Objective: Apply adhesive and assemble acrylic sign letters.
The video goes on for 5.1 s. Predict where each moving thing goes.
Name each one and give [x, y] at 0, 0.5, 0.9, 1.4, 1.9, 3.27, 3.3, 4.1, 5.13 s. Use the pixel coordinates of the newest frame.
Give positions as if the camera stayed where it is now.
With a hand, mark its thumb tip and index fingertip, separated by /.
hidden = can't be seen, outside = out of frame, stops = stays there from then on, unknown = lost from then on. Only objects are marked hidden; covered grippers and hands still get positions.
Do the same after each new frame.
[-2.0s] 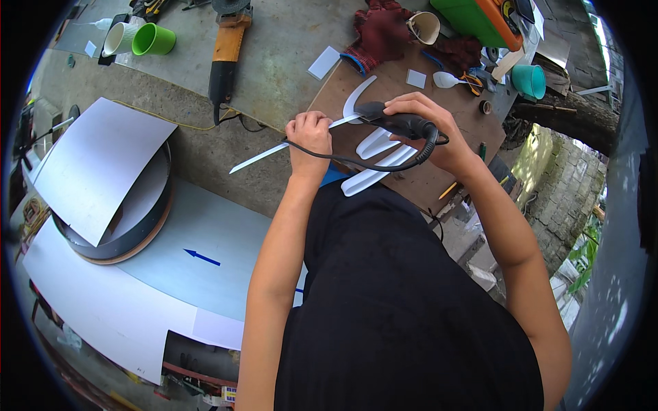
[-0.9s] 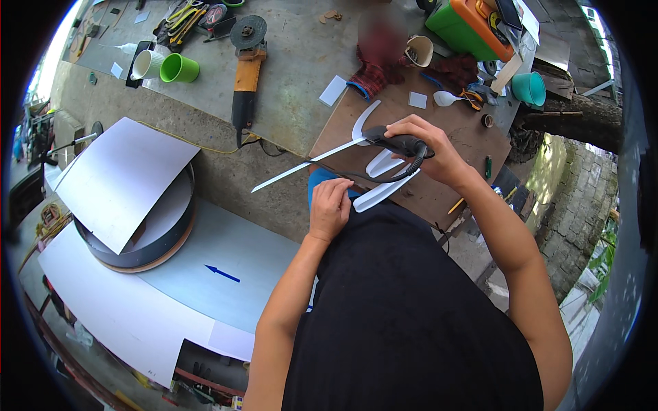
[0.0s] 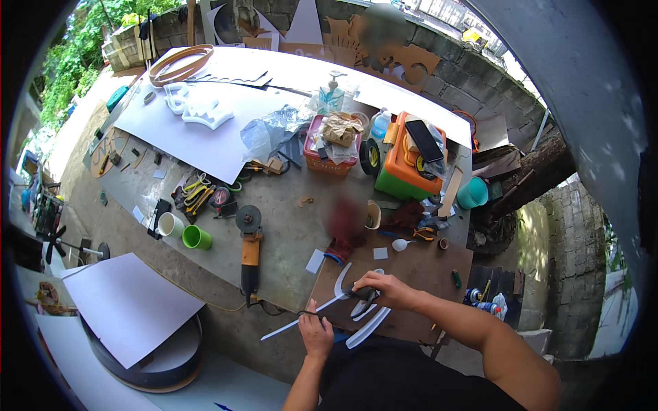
long white acrylic strip: [302, 320] [294, 321] [295, 320] [294, 322] [295, 322] [300, 324] [299, 325] [296, 323] [319, 308]

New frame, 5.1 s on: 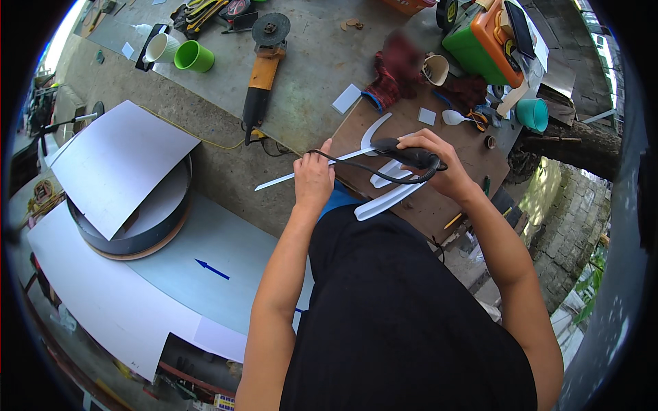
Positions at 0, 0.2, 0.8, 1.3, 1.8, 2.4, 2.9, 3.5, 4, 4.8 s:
black corded heating iron: [408, 155] [408, 155] [411, 157] [410, 156] [409, 155] [410, 156] [403, 159] [395, 162] stops
long white acrylic strip: [333, 161] [320, 165] stops
left hand: [332, 167]/[328, 138] [326, 171]/[313, 139] [324, 175]/[304, 133] [332, 167]/[316, 138] [333, 163]/[323, 146] stops

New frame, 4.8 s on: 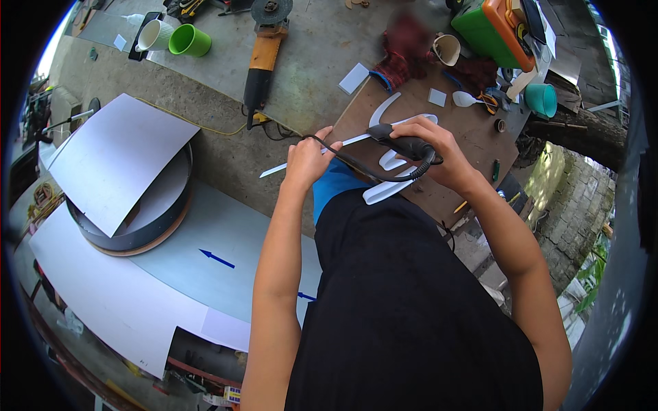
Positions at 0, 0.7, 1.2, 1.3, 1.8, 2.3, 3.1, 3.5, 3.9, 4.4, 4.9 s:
left hand: [340, 145]/[328, 128] [342, 153]/[326, 127] [342, 154]/[326, 128] [342, 154]/[325, 128] [338, 156]/[325, 127] stops

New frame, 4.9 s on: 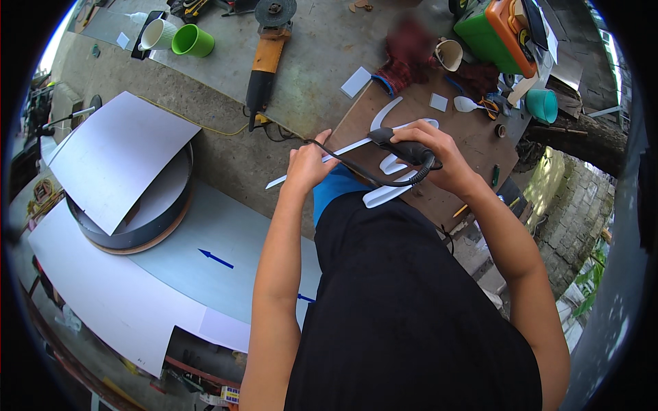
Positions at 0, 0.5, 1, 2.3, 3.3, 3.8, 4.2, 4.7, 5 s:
black corded heating iron: [406, 150] [405, 150] [406, 150] [406, 148] [406, 150] [391, 154] [386, 156] stops
right hand: [404, 163]/[396, 139] [404, 163]/[395, 139] [403, 163]/[395, 139] [404, 162]/[397, 138] [401, 166]/[397, 138] [387, 169]/[380, 143] [383, 168]/[374, 146] stops

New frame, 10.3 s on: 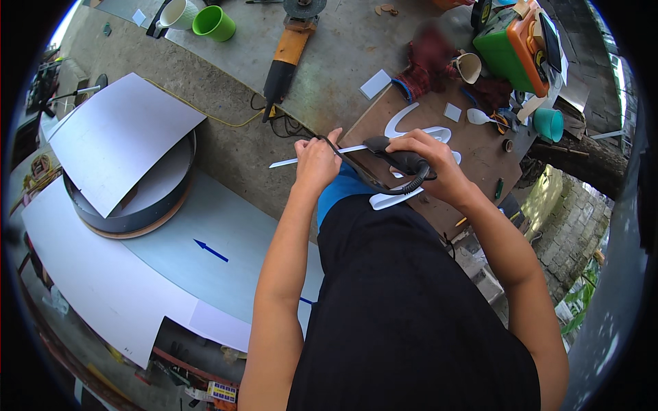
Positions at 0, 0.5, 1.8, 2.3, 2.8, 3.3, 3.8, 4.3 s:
black corded heating iron: [401, 159] [401, 160] [401, 160] [401, 160] [402, 160] [403, 157] [408, 157] [437, 152]
left hand: [335, 154]/[339, 128] [348, 165]/[343, 134] [343, 166]/[342, 135] [350, 163]/[342, 130] [350, 161]/[341, 129] stops
right hand: [397, 171]/[391, 148] [400, 172]/[390, 149] [400, 172]/[390, 149] [397, 172]/[391, 148] [396, 174]/[392, 149] [396, 172]/[392, 146] [403, 171]/[397, 144] [429, 166]/[427, 137]

